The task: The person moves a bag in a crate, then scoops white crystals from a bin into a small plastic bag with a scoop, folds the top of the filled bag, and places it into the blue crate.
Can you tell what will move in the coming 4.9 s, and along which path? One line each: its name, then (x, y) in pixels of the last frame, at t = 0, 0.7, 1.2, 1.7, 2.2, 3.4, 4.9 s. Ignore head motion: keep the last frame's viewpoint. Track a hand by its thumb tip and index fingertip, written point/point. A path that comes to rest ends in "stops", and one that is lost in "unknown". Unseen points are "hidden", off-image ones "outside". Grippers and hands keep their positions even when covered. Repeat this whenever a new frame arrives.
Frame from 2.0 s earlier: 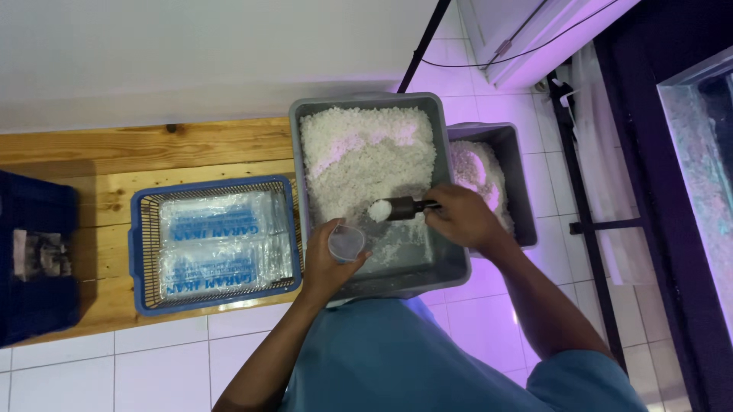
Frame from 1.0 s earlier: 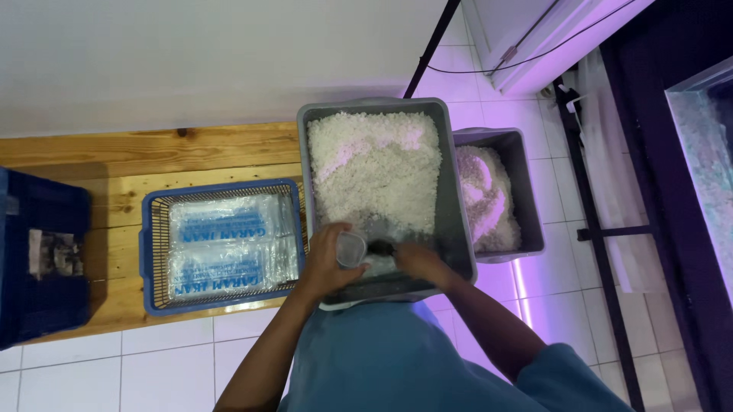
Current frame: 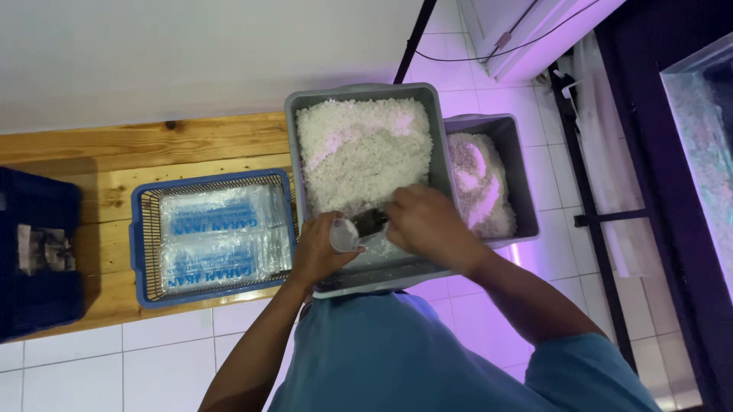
small black scoop: (368, 222) (413, 220) (399, 195) (377, 222) (378, 211) (377, 215) (394, 198)
right hand: (389, 224)/(391, 213) (425, 227)/(430, 234) (414, 207)/(419, 208) (401, 230)/(401, 213) (402, 224)/(406, 208) (400, 223)/(400, 207) (415, 205)/(415, 195)

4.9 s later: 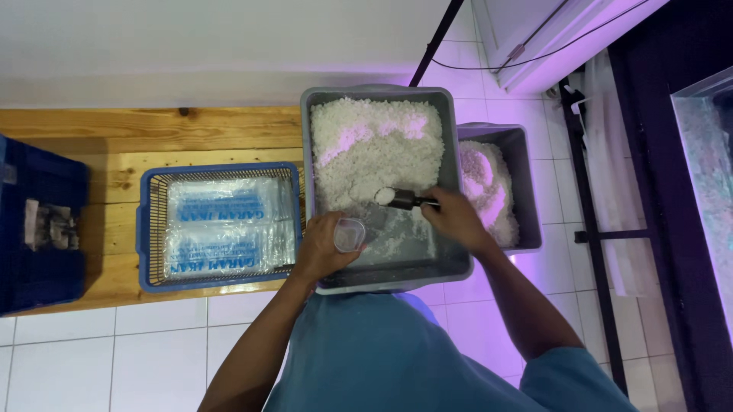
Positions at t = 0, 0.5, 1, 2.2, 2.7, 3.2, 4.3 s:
small black scoop: (403, 199) (363, 228) (414, 211) (361, 229) (414, 234) (385, 196) (386, 212)
right hand: (424, 208)/(424, 198) (385, 230)/(383, 224) (428, 222)/(432, 226) (383, 232)/(378, 224) (426, 246)/(431, 247) (394, 209)/(400, 209) (406, 226)/(414, 216)

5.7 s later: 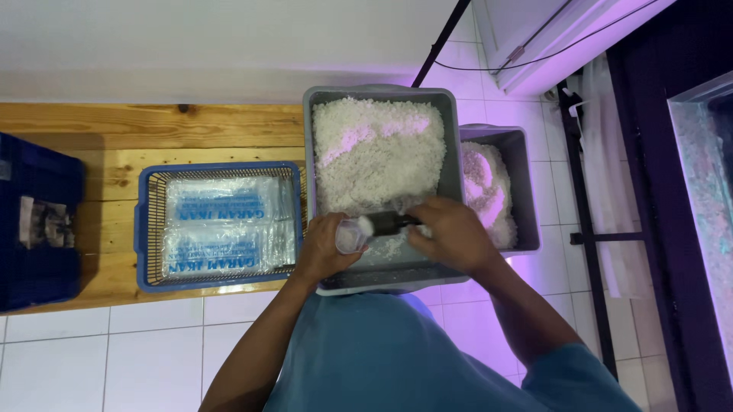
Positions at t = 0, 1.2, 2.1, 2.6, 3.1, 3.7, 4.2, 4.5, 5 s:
small black scoop: (385, 223) (391, 189) (371, 232) (405, 206) (400, 203) (407, 201) (364, 229) (386, 209) (404, 190)
right hand: (408, 228)/(408, 216) (397, 200)/(403, 206) (384, 239)/(393, 232) (421, 221)/(432, 219) (412, 218)/(416, 218) (428, 213)/(428, 203) (385, 231)/(381, 223) (412, 222)/(415, 209) (413, 206)/(415, 207)

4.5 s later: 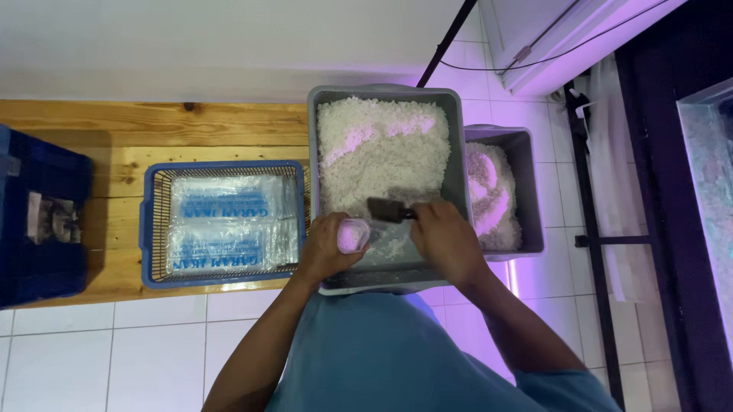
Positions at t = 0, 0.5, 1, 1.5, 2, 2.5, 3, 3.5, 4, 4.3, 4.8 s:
small black scoop: (388, 209) (407, 191) (421, 200) (373, 228) (398, 209) (380, 192) (413, 203) (367, 233) (416, 215) (408, 188) (423, 201)
right hand: (414, 223)/(417, 210) (416, 206)/(418, 207) (436, 216)/(439, 217) (385, 236)/(395, 228) (415, 221)/(425, 217) (386, 204)/(393, 206) (433, 212)/(432, 202) (387, 235)/(387, 228) (427, 222)/(437, 229) (412, 200)/(417, 203) (438, 217)/(440, 212)

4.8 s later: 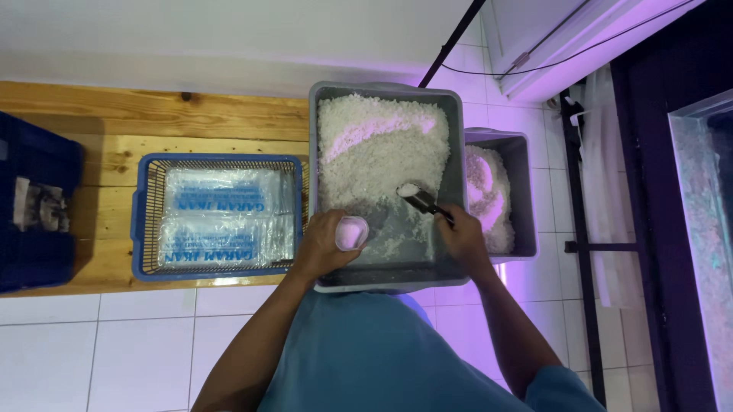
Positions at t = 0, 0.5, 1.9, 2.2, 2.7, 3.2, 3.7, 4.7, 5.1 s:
small black scoop: (420, 200) (373, 228) (412, 202) (394, 220) (373, 226) (439, 182) stops
clear plastic bag with blue print: (350, 233) (349, 233) (353, 233) (354, 232) (352, 234) (352, 232) (348, 231) (382, 225) (372, 218)
left hand: (360, 249)/(346, 215) (361, 249)/(349, 214) (361, 250)/(347, 215) (362, 250)/(349, 215) (361, 251)/(348, 215) (362, 250)/(347, 215) (357, 246)/(344, 214) (389, 227)/(385, 209) (383, 207)/(376, 200)
right hand: (435, 218)/(437, 213) (388, 233)/(394, 226) (430, 215)/(431, 207) (421, 223)/(415, 210) (393, 237)/(396, 224) (460, 182)/(463, 187) (432, 180)/(433, 160) (383, 244)/(377, 235) (376, 264)/(376, 251)

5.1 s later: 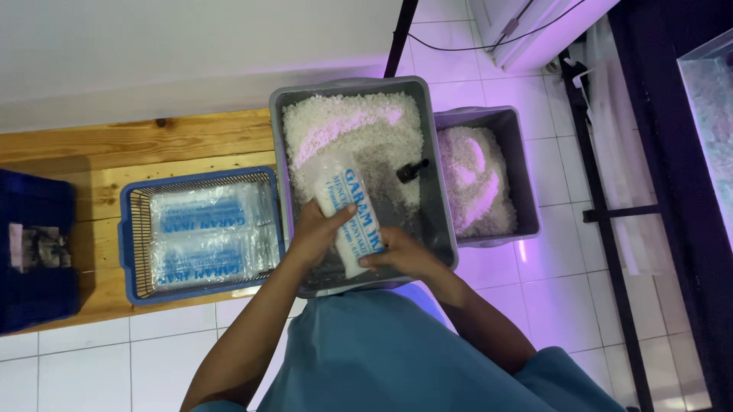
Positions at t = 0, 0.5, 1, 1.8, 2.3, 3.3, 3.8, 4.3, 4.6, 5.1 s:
clear plastic bag with blue print: (349, 219) (352, 216) (348, 212) (352, 225) (355, 232) (358, 227) (362, 230) (361, 229) (360, 231) (363, 216)
left hand: (356, 206)/(352, 200) (362, 231)/(353, 201) (357, 228)/(350, 202) (366, 241)/(363, 219) (371, 251)/(366, 230) (362, 221)/(358, 199) (355, 186)/(350, 197) (363, 198)/(358, 197) (362, 199)/(356, 200) (375, 214)/(364, 186)
right hand: (359, 264)/(358, 251) (356, 242)/(355, 238) (360, 256)/(363, 248) (354, 258)/(355, 251) (352, 260)/(352, 254) (363, 239)/(358, 237) (357, 224)/(355, 232) (354, 222)/(354, 230) (355, 224)/(354, 233) (363, 225)/(363, 219)

